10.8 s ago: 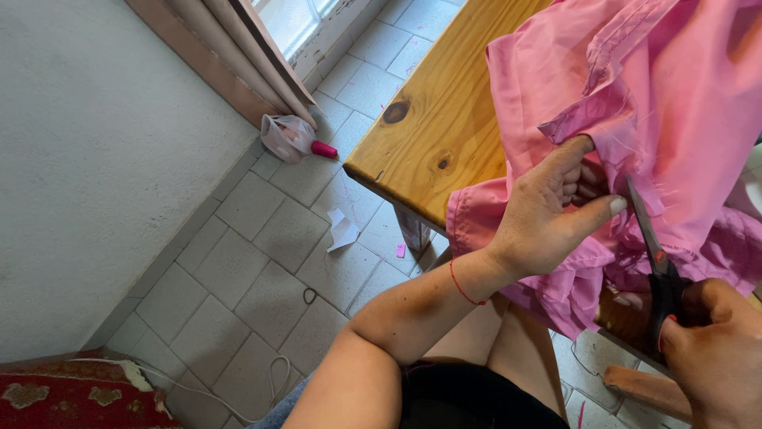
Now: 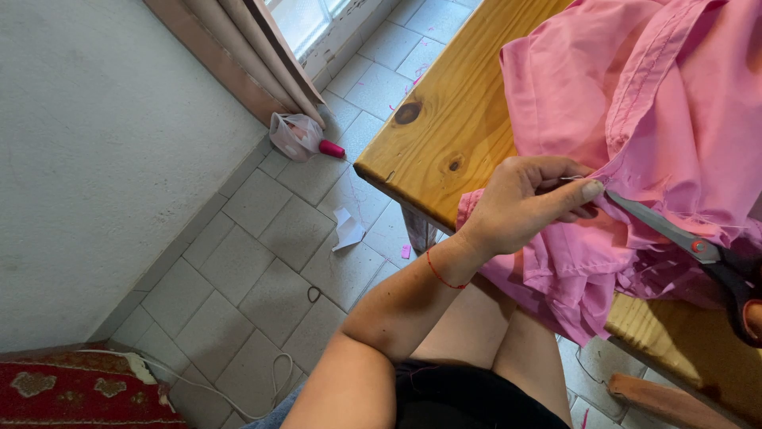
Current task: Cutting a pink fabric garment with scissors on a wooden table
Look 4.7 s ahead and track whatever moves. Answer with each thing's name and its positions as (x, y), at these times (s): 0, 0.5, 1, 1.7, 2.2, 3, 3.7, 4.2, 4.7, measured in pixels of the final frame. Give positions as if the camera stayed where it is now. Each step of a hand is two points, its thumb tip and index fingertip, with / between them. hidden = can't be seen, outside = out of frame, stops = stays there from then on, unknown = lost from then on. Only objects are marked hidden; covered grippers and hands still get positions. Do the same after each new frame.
pink fabric garment: (631, 155) (634, 155) (642, 163) (638, 164) (640, 164) (638, 164) (639, 166) (595, 190) (569, 193)
black-handled scissors: hidden hidden (691, 332) (675, 315) (657, 315) (652, 313) (669, 315) hidden hidden
left hand: (599, 187)/(605, 181) (602, 196)/(606, 197) (625, 237)/(637, 232) (628, 249)/(632, 235) (626, 248)/(631, 236) (623, 248)/(627, 234) (621, 244)/(628, 234) (508, 171)/(489, 112) (484, 255)/(510, 262)

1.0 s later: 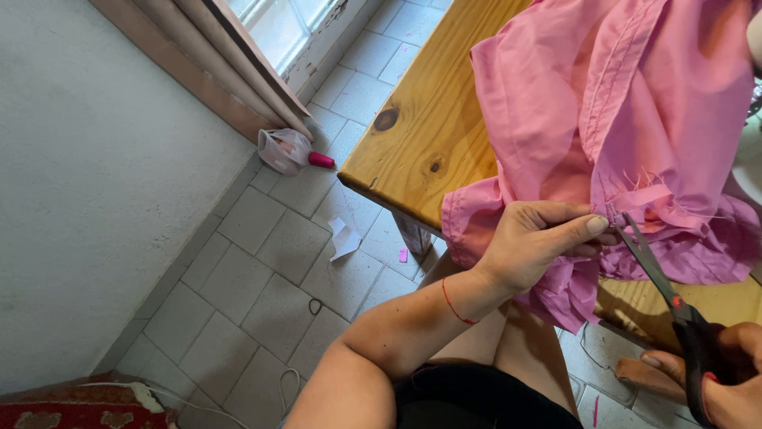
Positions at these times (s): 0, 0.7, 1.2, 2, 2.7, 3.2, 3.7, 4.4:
pink fabric garment: (607, 149) (603, 150) (605, 150) (603, 150) (603, 152) (562, 179) (542, 184) (535, 171)
black-handled scissors: (679, 310) (660, 294) (642, 295) (637, 294) (654, 294) hidden hidden (537, 129)
left hand: (599, 222)/(611, 216) (602, 234)/(606, 219) (600, 232)/(604, 220) (597, 232)/(600, 219) (594, 229)/(600, 218) (477, 168)/(456, 112) (469, 252)/(494, 256) (509, 260)/(530, 263)
right hand: (645, 355)/(703, 357) (631, 337)/(682, 354) (609, 339)/(646, 353) (600, 339)/(632, 347) (614, 344)/(642, 344) unknown

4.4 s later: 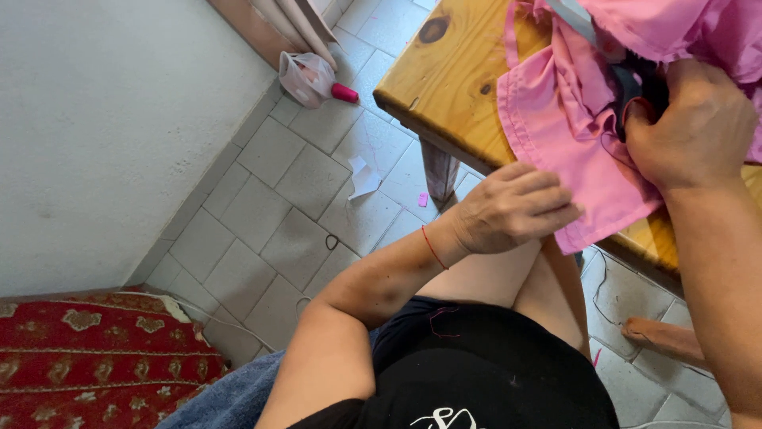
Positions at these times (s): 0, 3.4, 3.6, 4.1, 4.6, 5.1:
pink fabric garment: (607, 101) (650, 23) (645, 22) (649, 35) (652, 32) (624, 68)
black-handled scissors: (613, 54) hidden hidden hidden outside outside
left hand: (562, 200)/(588, 203) (443, 31)/outside (455, 39)/outside outside (558, 19)/outside (520, 108)/(538, 103)

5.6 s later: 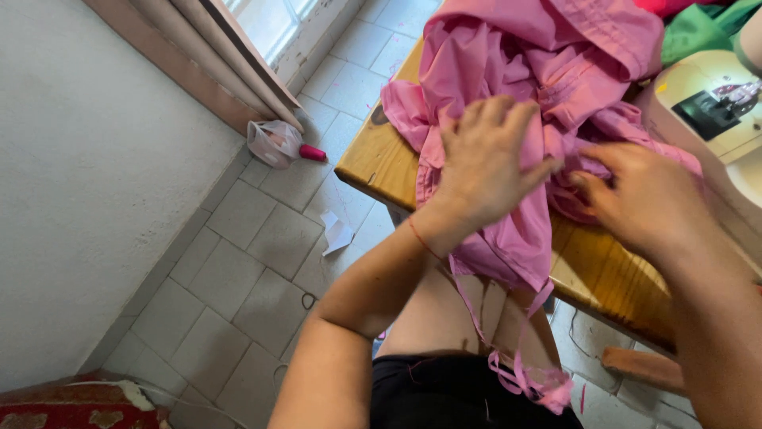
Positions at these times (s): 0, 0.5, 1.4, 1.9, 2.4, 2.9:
pink fabric garment: (536, 119) (544, 111) (525, 136) (527, 136) (542, 139) (525, 136)
left hand: (557, 164)/(533, 108) (457, 85)/(474, 57) (468, 160)/(478, 169) (444, 158)/(460, 158) (534, 134)/(512, 127) (485, 69)/(452, 28)
right hand: (571, 184)/(581, 152) (627, 220)/(622, 203) unknown

